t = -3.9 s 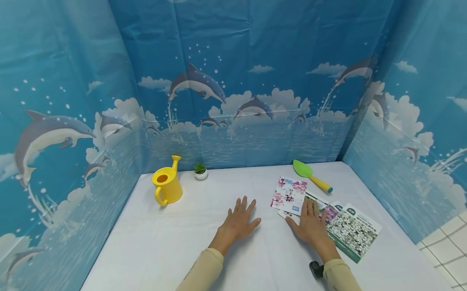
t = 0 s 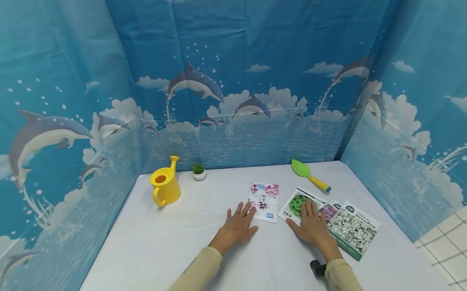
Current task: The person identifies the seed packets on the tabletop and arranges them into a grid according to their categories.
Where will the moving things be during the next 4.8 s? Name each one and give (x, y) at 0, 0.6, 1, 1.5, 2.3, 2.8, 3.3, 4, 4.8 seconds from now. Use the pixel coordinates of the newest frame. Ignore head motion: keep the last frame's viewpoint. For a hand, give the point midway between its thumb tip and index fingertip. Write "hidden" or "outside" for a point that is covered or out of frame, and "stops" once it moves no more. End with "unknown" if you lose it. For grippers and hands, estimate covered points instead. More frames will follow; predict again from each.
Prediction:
pink blossom seed packet: (263, 202) (256, 207) (252, 209) (249, 211) (250, 210) (247, 213) (245, 216) (239, 220) (234, 225)
left hand: (264, 217) (256, 222) (252, 226) (251, 227) (261, 209) unknown

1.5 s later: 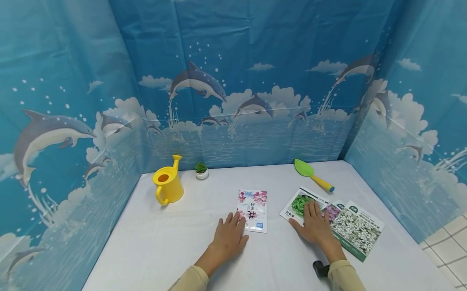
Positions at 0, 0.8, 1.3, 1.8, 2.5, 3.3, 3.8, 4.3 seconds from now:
pink blossom seed packet: (252, 211) (252, 209) (250, 212) (247, 215) (242, 220) (236, 224) (234, 225) (233, 226)
green herb seed packet: (304, 208) (304, 208) (304, 208) (304, 208) (304, 208) (302, 209) (297, 210) (291, 212)
left hand: (253, 227) (263, 209) unknown

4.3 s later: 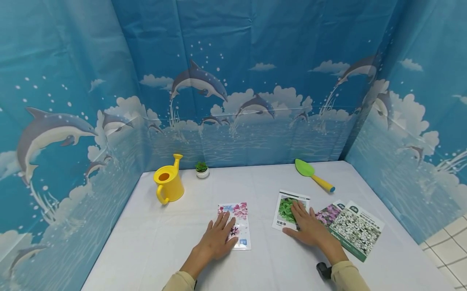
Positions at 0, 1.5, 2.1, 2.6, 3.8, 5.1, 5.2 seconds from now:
pink blossom seed packet: (233, 226) (234, 231) (235, 236) (235, 239) (236, 243) stops
green herb seed packet: (291, 212) (279, 224) (277, 228) (277, 232) (278, 238) stops
left hand: (243, 228) (243, 234) (245, 238) (246, 242) (247, 246) stops
right hand: (294, 217) (284, 229) (282, 234) (282, 238) (283, 246) stops

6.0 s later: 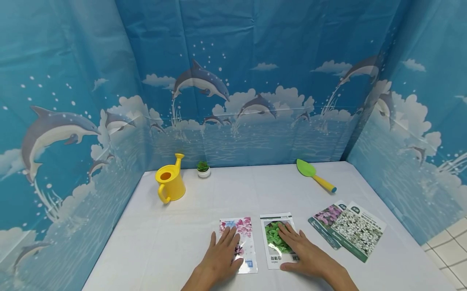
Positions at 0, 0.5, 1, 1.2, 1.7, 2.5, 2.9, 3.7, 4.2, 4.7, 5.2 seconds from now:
purple flower seed packet: (329, 217) (329, 217) (329, 217) (329, 217) (329, 217) (329, 217) (330, 218) (326, 218) (321, 216) (318, 212) (314, 209)
left hand: (249, 247) (256, 231) (275, 217) (285, 217) (306, 225) (325, 236) (325, 234) (318, 229) (312, 223) (308, 217) (304, 213)
right hand: (284, 248) (288, 230) (310, 213) (320, 213) (339, 219) (350, 228) stops

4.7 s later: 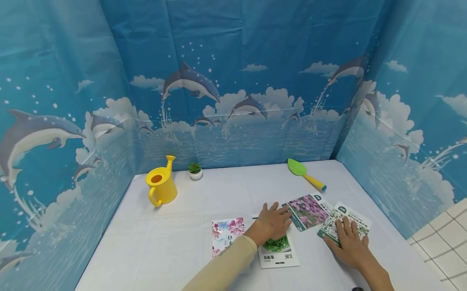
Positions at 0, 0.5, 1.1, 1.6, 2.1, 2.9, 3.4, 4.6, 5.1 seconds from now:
purple flower seed packet: (309, 211) (305, 207) (294, 201) (286, 196) (279, 193) (279, 192) (270, 191) (249, 190) (243, 189)

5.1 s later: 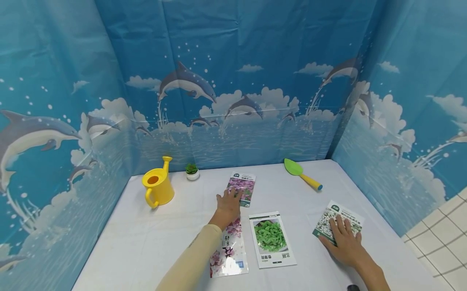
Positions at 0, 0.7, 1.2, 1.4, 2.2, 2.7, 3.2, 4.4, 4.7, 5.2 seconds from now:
purple flower seed packet: (240, 189) (231, 192) (225, 193) (224, 193) stops
white flower seed packet: (339, 227) (335, 224) (331, 222) (329, 221) (321, 216) (315, 214) (310, 209) (301, 202) (299, 200) (296, 197)
left hand: (248, 199) (240, 200) (236, 201) stops

